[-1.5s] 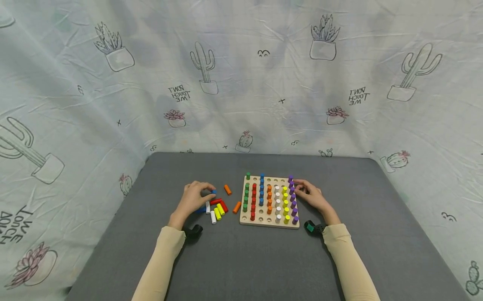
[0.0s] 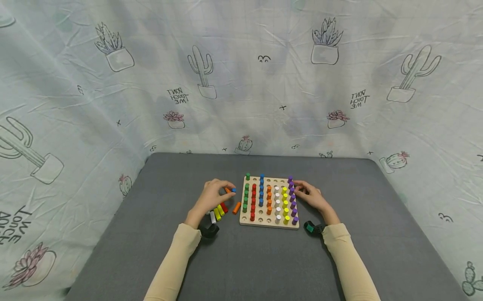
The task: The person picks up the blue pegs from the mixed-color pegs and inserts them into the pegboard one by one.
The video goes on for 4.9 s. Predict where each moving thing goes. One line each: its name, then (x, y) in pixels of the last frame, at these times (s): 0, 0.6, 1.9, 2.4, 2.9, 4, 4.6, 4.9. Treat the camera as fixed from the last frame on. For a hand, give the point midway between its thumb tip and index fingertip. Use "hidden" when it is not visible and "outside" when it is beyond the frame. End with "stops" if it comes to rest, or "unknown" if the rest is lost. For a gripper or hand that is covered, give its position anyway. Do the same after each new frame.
blue peg: (233, 191) (242, 190) (259, 198) (261, 205) (261, 208) stops
left hand: (232, 194) (240, 193) (258, 201) (260, 207) (260, 210) (260, 209) (252, 204) (247, 203)

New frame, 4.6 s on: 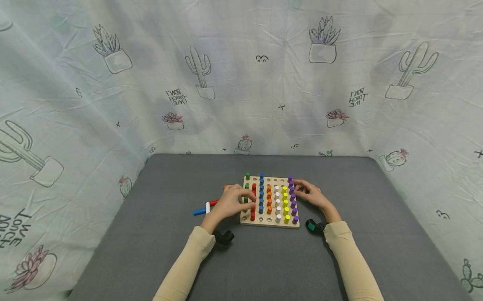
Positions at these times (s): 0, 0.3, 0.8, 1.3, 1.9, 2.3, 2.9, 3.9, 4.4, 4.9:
blue peg: (199, 212) (199, 212) (199, 212) hidden hidden hidden hidden (199, 211) (203, 207) (209, 204)
left hand: (253, 204) (248, 202) (238, 202) (227, 204) (218, 204) (214, 204) (206, 209) (201, 213) (200, 210) (206, 207)

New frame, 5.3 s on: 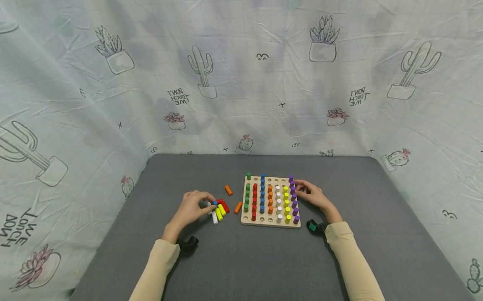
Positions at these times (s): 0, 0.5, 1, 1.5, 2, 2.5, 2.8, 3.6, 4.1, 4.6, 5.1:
blue peg: (214, 203) (222, 203) (230, 203) (238, 201) (248, 200) (252, 202) (257, 204) (262, 214) stops
left hand: (212, 207) (220, 206) (228, 207) (236, 204) (246, 203) (251, 205) (255, 207) (259, 217) (260, 219) (262, 217) (261, 211)

